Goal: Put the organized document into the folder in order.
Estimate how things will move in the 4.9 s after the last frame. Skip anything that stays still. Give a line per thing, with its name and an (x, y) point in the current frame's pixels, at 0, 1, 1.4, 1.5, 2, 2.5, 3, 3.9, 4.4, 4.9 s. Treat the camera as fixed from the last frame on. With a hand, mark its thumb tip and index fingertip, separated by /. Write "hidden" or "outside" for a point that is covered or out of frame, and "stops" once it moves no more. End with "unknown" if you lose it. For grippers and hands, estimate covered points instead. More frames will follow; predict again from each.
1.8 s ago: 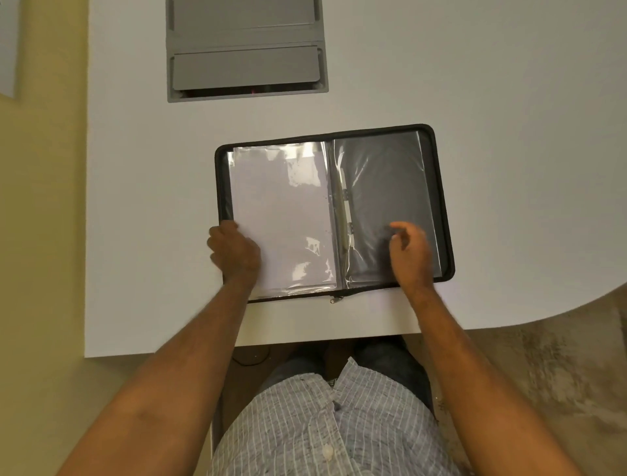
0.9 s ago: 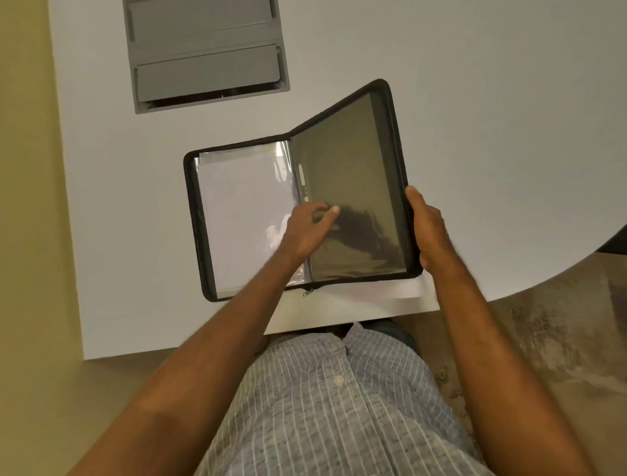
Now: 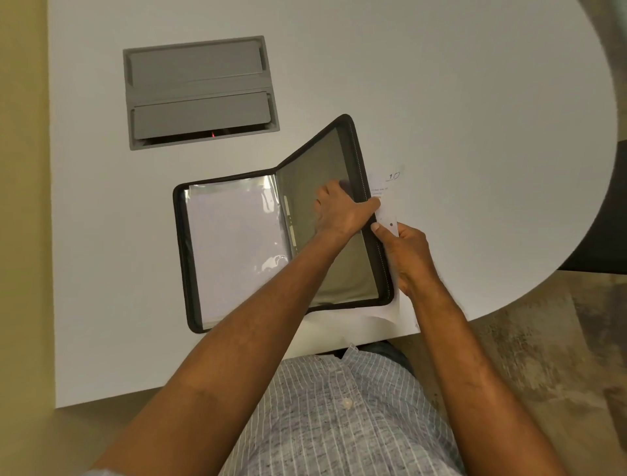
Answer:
printed sheet numbered 10: (390, 234) (420, 165) (378, 151) (366, 146) (363, 132) (365, 174) (381, 143) (333, 73) (320, 97) (319, 103)
left hand: (377, 197)/(342, 183) (380, 209)/(361, 180) (335, 192)/(320, 171) (320, 189)/(300, 166) (311, 189)/(303, 177) (305, 174)/(308, 174) (305, 165)/(306, 164) (309, 158)/(313, 159) (311, 157)/(312, 157) (298, 164)/(299, 166)
right hand: (380, 219)/(378, 219) (436, 169)/(437, 170) (388, 163)/(388, 161) (380, 157)/(380, 157) (370, 132)/(367, 130) (396, 163)/(397, 158) (397, 162)/(396, 159) (346, 104)/(347, 97) (338, 121)/(338, 116) (342, 123)/(340, 117)

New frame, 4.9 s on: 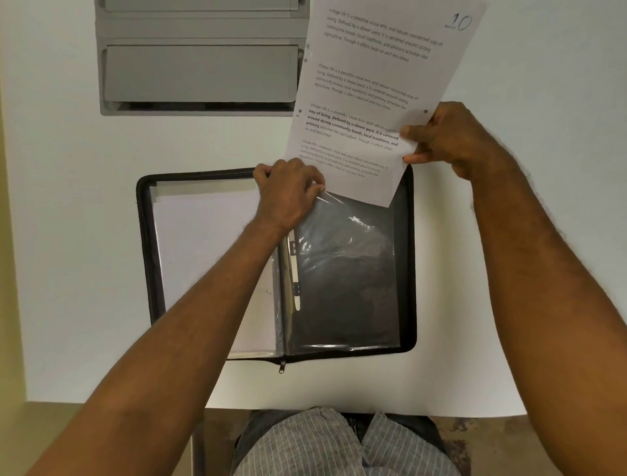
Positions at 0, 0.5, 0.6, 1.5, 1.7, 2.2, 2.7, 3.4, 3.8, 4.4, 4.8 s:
printed sheet numbered 10: (373, 90) (358, 107) (357, 105) (379, 76) (421, 48) (412, 60) (384, 73) (358, 94) (364, 90) (353, 107) (359, 107)
left hand: (321, 183)/(322, 184) (299, 179)/(303, 179) (304, 180)/(307, 179) (314, 185)/(309, 183) (326, 197)/(319, 194) (320, 192)/(322, 201) (322, 189)/(326, 195) (320, 186)/(312, 182) (299, 185)/(299, 182) stops
right hand: (402, 132)/(401, 117) (399, 134)/(393, 122) (397, 134)/(391, 123) (416, 113)/(416, 101) (439, 96)/(441, 84) (413, 119)/(413, 111) (395, 129)/(400, 114) (390, 134)/(389, 120) (397, 129)/(395, 112) (381, 159)/(379, 137) (385, 155)/(378, 136)

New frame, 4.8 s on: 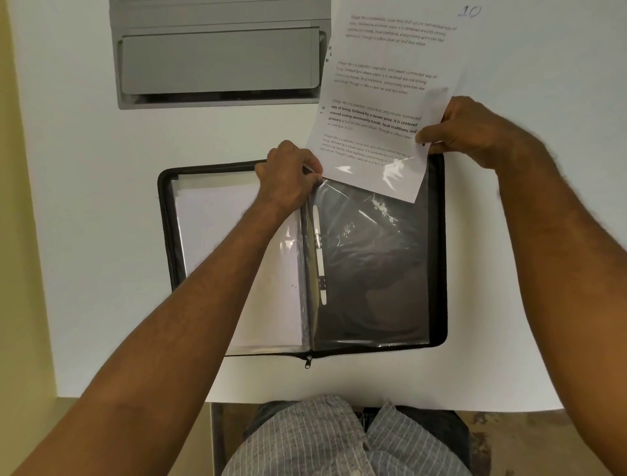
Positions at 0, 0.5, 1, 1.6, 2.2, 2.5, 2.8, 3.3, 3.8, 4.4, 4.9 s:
printed sheet numbered 10: (388, 90) (385, 96) (380, 102) (368, 125) (362, 172) (364, 188) (368, 185) (365, 212) (366, 219) (368, 228) (368, 250)
left hand: (320, 175)/(319, 170) (315, 174)/(312, 170) (310, 167)/(312, 169) (314, 167)/(314, 171) (315, 162)/(315, 165) (318, 165)/(318, 166) (317, 164)/(317, 165) (314, 163)/(317, 166) (314, 163)/(317, 167) (313, 164)/(317, 167) (318, 165)/(321, 165)
right hand: (416, 140)/(408, 121) (420, 136)/(413, 127) (417, 136)/(405, 124) (408, 102)/(409, 109) (401, 134)/(403, 134) (403, 138)/(404, 138) (406, 130)/(409, 116) (382, 131)/(383, 128) (377, 142)/(379, 141) (369, 153)/(371, 157) (360, 184)/(369, 178)

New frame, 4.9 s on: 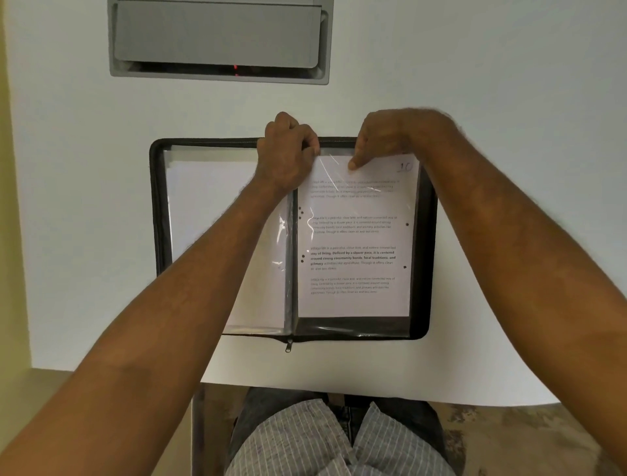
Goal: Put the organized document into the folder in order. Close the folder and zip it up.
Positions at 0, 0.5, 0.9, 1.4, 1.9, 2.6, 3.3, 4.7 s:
navy zippered document folder: (293, 238) (293, 238) (293, 238) (293, 238) (298, 241) (287, 272) (311, 271) (310, 250)
printed sheet numbered 10: (356, 236) (353, 255) (345, 273) (345, 273) (345, 273) (345, 273) hidden hidden
left hand: (312, 147)/(314, 148) (299, 176)/(298, 156) (284, 243)/(280, 215) (219, 278)/(210, 252) (164, 272)/(159, 267) (165, 310)/(151, 320) (371, 328)/(344, 285) (239, 328)/(232, 340)
right hand: (352, 169)/(362, 164) (352, 170)/(360, 172) (369, 204)/(374, 162) (386, 290)/(426, 265) (410, 309)/(427, 289) (393, 336)/(400, 316) (361, 363)/(354, 344) (348, 351)/(356, 341)

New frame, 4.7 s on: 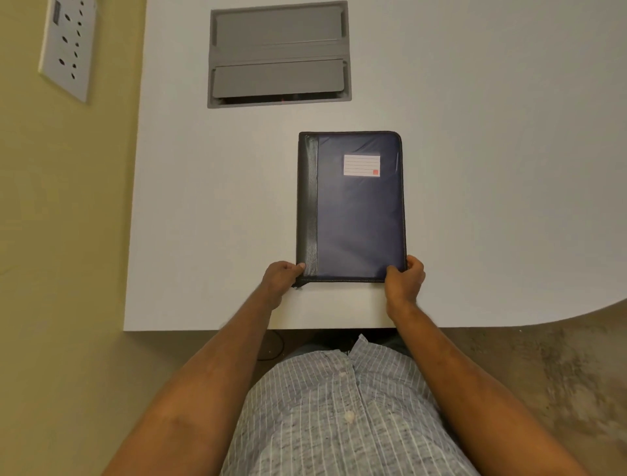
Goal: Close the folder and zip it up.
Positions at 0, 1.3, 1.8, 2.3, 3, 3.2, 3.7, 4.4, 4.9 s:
left hand: (302, 267)/(298, 277) (294, 286)/(297, 272) (289, 292)/(291, 292) (284, 288)/(280, 290) (353, 250)/(317, 218) (377, 240)/(324, 207) (373, 237)/(327, 208) (385, 274)/(388, 270) (397, 264)/(397, 261)
right hand: (392, 273)/(397, 261) (303, 285)/(303, 288) (312, 291)/(314, 300) (388, 287)/(390, 297) (407, 265)/(403, 266) (414, 259)/(412, 263) (416, 245)/(414, 246) (417, 244)/(415, 245) (418, 235)/(416, 237)

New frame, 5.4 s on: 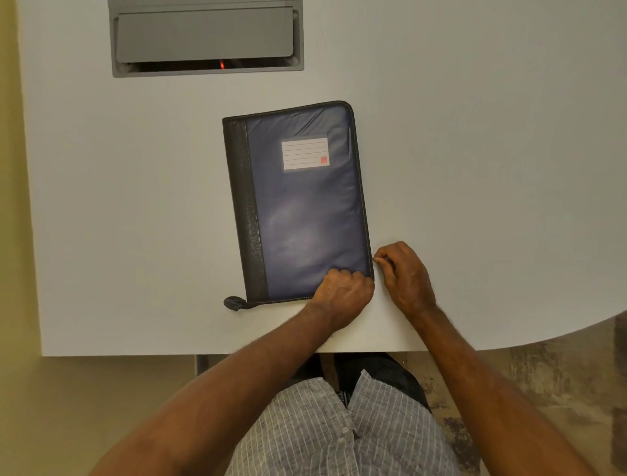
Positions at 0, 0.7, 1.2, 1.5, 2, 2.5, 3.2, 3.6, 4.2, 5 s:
navy zippered document folder: (299, 201) (306, 211) (313, 220) (315, 221) (313, 217) (320, 218) (316, 218) (312, 220) (310, 219) (315, 220)
left hand: (347, 297)/(350, 291) (347, 313)/(350, 304) (352, 327)/(353, 324) (354, 330)/(356, 326) (360, 204)/(342, 184) (346, 128)/(334, 121) (342, 117)/(336, 130) (347, 120)/(342, 133) stops
right hand: (382, 258)/(381, 258) (386, 250)/(383, 251) (388, 201)/(385, 205) (386, 163)/(384, 166) (379, 168)/(376, 164) (389, 161)/(382, 161) (384, 171)/(380, 169) (385, 176)/(384, 175) (386, 185)/(385, 184) (387, 158)/(386, 160)

